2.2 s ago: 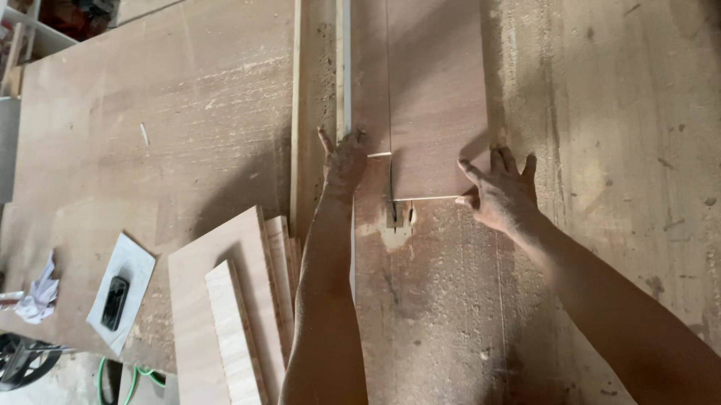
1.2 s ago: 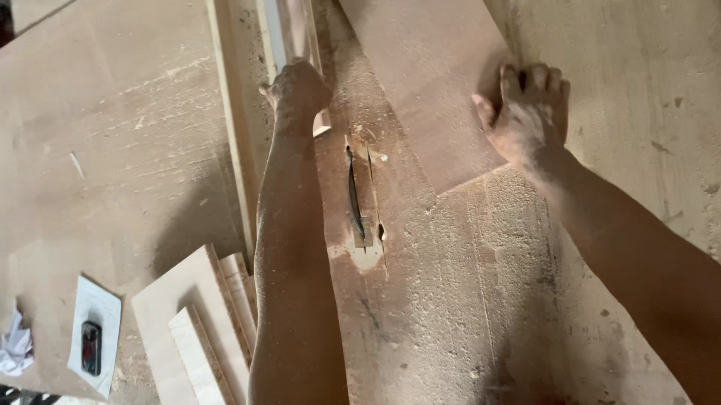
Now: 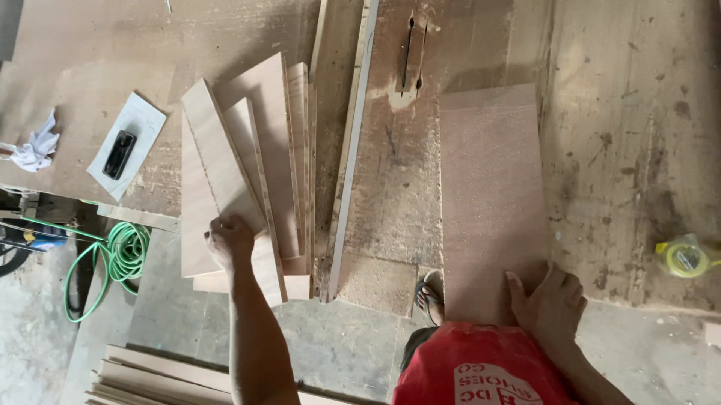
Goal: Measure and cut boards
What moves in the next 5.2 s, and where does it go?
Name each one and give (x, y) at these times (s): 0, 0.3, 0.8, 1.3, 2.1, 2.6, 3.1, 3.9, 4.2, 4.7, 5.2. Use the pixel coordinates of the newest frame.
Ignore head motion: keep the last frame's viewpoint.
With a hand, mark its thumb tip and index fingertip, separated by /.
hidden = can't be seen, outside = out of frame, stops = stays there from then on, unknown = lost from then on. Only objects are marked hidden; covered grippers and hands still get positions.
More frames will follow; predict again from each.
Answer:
long plywood board: (493, 208) (494, 216) (434, 248) (386, 221) (387, 186) (393, 143) (399, 112) (412, 53) (415, 29) outside outside
left hand: (228, 219)/(228, 223) (245, 222)/(234, 220) (248, 235)/(230, 228) (357, 319)/(353, 289) (351, 269)/(354, 259) (362, 235)/(360, 218) (358, 207)/(357, 193) (361, 146)/(369, 131) (365, 118)/(372, 106) (370, 82)/(376, 70) (373, 59)/(381, 46)
right hand: (510, 276)/(555, 264) (524, 283)/(554, 273) (477, 313)/(484, 291) (416, 288)/(425, 265) (417, 262)/(430, 222) (414, 250)/(418, 219) (421, 212)/(423, 188) (428, 157)/(428, 139) (432, 131)/(430, 113) (439, 93)/(435, 71) (440, 63)/(438, 46)

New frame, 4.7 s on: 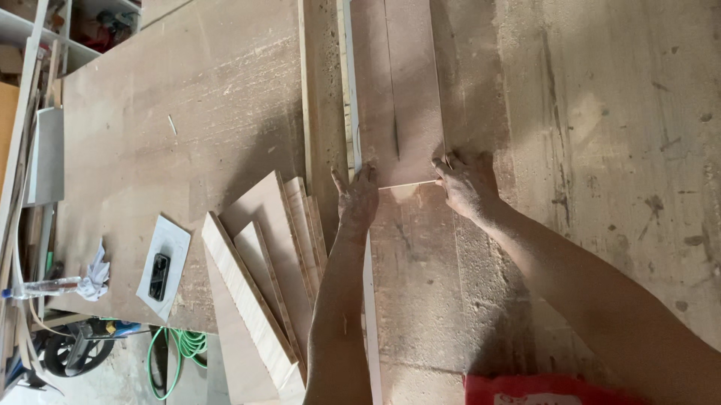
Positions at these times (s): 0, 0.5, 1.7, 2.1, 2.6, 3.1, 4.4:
narrow plywood strip: hidden hidden (368, 21) (369, 9) (290, 63) (221, 288) (238, 297)
long plywood board: (398, 84) (396, 74) (462, 7) (463, 4) (482, 21) (553, 203) (392, 343)
left hand: (370, 186)/(373, 170) (367, 162)/(373, 147) (372, 56)/(361, 57) (396, 33)/(370, 40) (274, 106)/(281, 117) (226, 339)/(238, 351) outside
right hand: (445, 185)/(435, 162) (438, 154)/(432, 136) (521, 80)/(522, 47) (491, 94)/(518, 45) (502, 110)/(535, 65) (533, 283)/(609, 245) (401, 392)/(416, 350)

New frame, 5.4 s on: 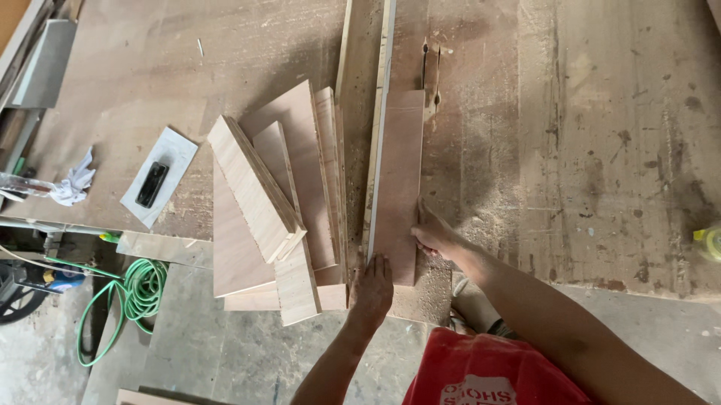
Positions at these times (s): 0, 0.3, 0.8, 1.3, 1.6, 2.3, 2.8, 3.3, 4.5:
long plywood board: (398, 187) (402, 170) (409, 130) (413, 90) (417, 65) (418, 32) (418, 20) outside outside
left hand: (384, 280)/(386, 258) (387, 261)/(389, 240) (391, 214)/(393, 197) (389, 175)/(397, 152) (391, 149)/(400, 126) (392, 105)/(404, 82) (394, 90)/(405, 67) (395, 64)/(405, 52) outside
right hand: (409, 229)/(415, 209) (417, 233)/(423, 213) (506, 219)/(504, 195) (564, 160)/(571, 139) (567, 142)/(571, 125) (568, 134)/(574, 117) (566, 134)/(575, 114) (563, 130)/(573, 114) (563, 123)/(572, 105)

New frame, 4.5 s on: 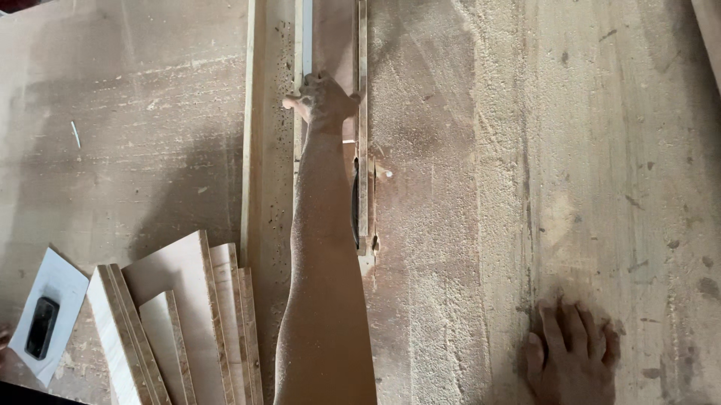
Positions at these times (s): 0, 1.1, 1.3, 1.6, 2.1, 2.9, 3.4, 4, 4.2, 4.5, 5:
long plywood board: (333, 56) (152, 305) outside outside outside outside outside outside outside outside outside
pale plywood strip: (167, 349) (167, 349) (167, 349) (167, 349) (167, 349) (167, 349) outside outside outside hidden hidden
left hand: (362, 92)/(317, 69) outside outside outside outside outside outside outside outside outside outside
right hand: (534, 331)/(545, 303) (553, 345)/(560, 314) (574, 381)/(577, 359) outside outside outside outside outside outside outside outside

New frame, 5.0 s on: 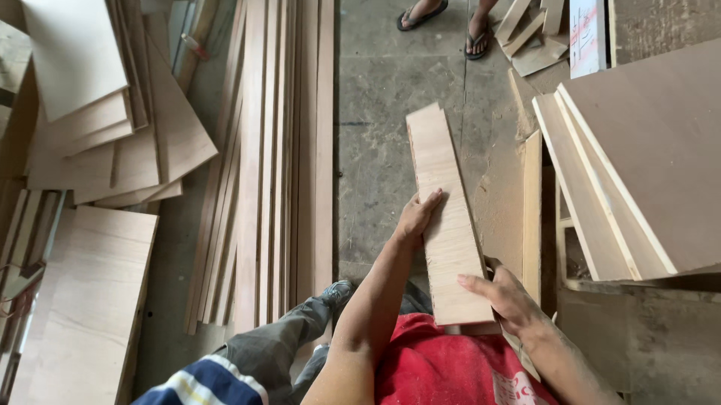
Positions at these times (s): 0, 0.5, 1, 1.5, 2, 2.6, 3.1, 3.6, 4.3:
long plywood board: (448, 216) (445, 247) (460, 228) (465, 171) stops
large square plywood panel: (659, 158) (659, 158) (659, 158) (659, 158) (659, 158) (659, 158) (659, 158) (710, 153) (707, 141)
left hand: (437, 188)/(432, 192) (356, 231)/(352, 236) (312, 249)/(310, 253) (332, 236)/(324, 237) (362, 214)/(369, 200) (399, 191)/(388, 212) (462, 122)/(458, 135) (575, 88)/(561, 79) (567, 93)/(560, 88)
right hand: (465, 284)/(478, 271) (443, 246)/(456, 246) (461, 214)/(471, 214) (458, 249)/(456, 250) (470, 257)/(472, 252) (596, 225)/(619, 229) (614, 250)/(639, 242) (627, 240)/(653, 261) (637, 249)/(670, 265)

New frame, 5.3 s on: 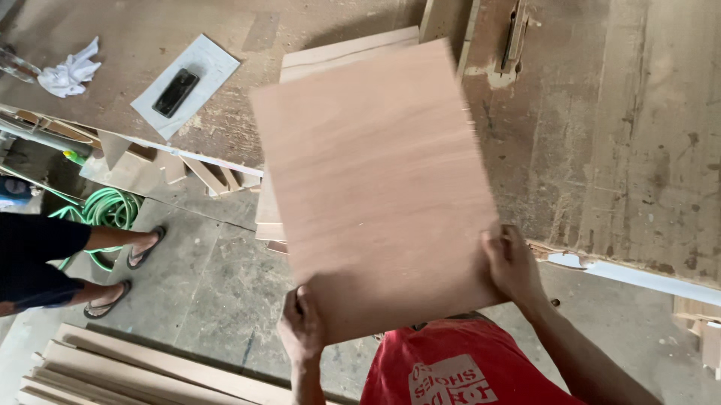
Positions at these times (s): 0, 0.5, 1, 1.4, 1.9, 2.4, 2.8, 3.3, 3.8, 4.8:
large square plywood panel: (381, 191) (549, 222) (534, 199) (532, 194) (535, 182) (539, 186) (528, 182) (525, 192) (538, 159) (516, 194)
left hand: (301, 291)/(311, 292) (437, 282)/(437, 276) (431, 272)/(425, 271) (430, 273)/(425, 268) (422, 266)/(420, 265) (424, 270)/(423, 264) (426, 267)/(427, 261) (425, 271)/(426, 267) (429, 240)/(423, 227) (433, 242)/(430, 221)
right hand: (489, 236)/(495, 231) (657, 295)/(652, 282) (636, 258)/(637, 251) (630, 260)/(635, 253) (629, 220)/(556, 212) (662, 271)/(593, 279) (593, 262)/(597, 239) (584, 291)/(592, 278) (598, 281)/(614, 277) (549, 313)/(588, 273)

